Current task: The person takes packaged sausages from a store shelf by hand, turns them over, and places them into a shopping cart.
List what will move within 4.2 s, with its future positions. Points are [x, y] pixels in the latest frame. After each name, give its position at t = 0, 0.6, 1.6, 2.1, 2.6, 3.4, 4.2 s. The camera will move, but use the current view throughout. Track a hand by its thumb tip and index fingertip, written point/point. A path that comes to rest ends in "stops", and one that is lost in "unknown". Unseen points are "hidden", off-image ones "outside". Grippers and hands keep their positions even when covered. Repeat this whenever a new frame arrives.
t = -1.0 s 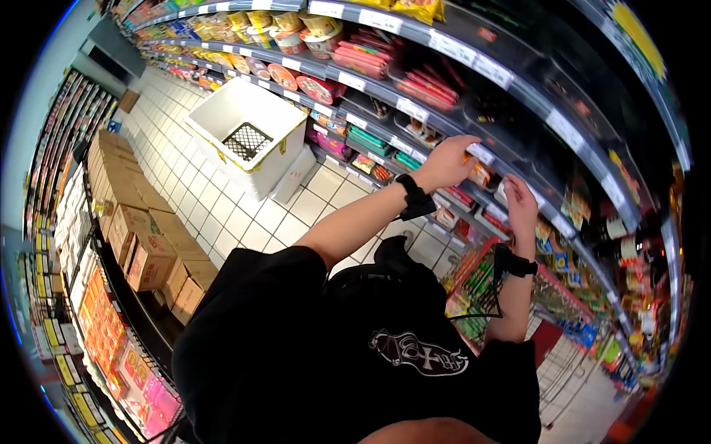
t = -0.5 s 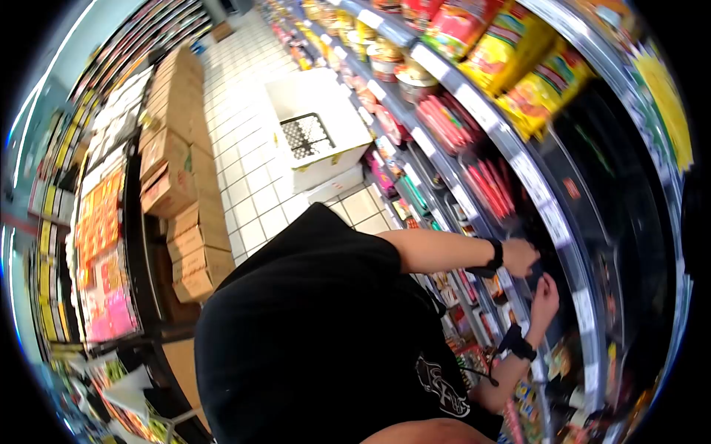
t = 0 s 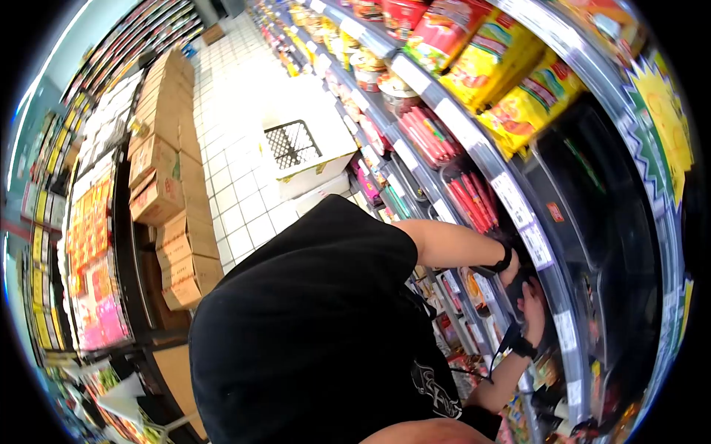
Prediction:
bunch of black-wrapped sausage sticks: hidden hidden hidden [516, 273] [511, 279] [520, 276] [508, 307]
left hand: [503, 284]/[505, 275] [501, 282]/[504, 275] [525, 302]/[533, 305] [534, 313]/[545, 319] [511, 305]/[518, 303] [496, 275]/[510, 277] [491, 307]/[496, 302]
right hand: [523, 281]/[528, 277] [521, 279]/[524, 282] [510, 264]/[516, 259] [508, 277]/[515, 271] [505, 289]/[513, 276] [530, 285]/[530, 292] [519, 316]/[528, 302]

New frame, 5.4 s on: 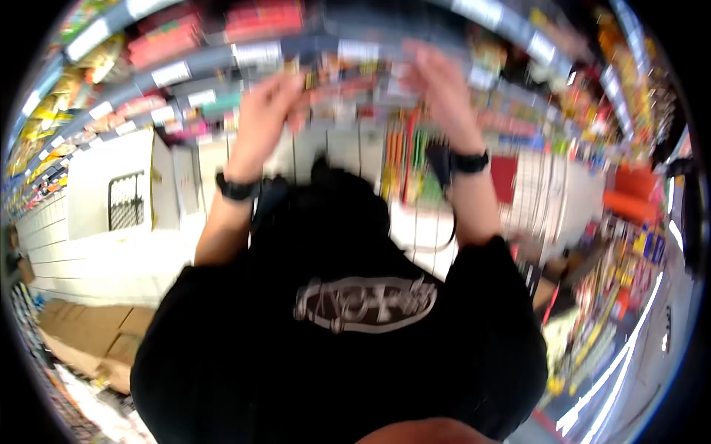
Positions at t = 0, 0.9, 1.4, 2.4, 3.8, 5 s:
bunch of black-wrapped sausage sticks: [342, 84] [301, 42] [312, 32] [361, 130] [404, 118] [387, 111]
left hand: [300, 70]/[310, 71] [250, 42]/[274, 46] [259, 28]/[281, 33] [324, 103]/[333, 85] [369, 99]/[364, 83] [357, 91]/[356, 87]
right hand: [423, 44]/[404, 35] outside outside [418, 123]/[402, 114] [444, 132]/[444, 96] [426, 126]/[417, 127]

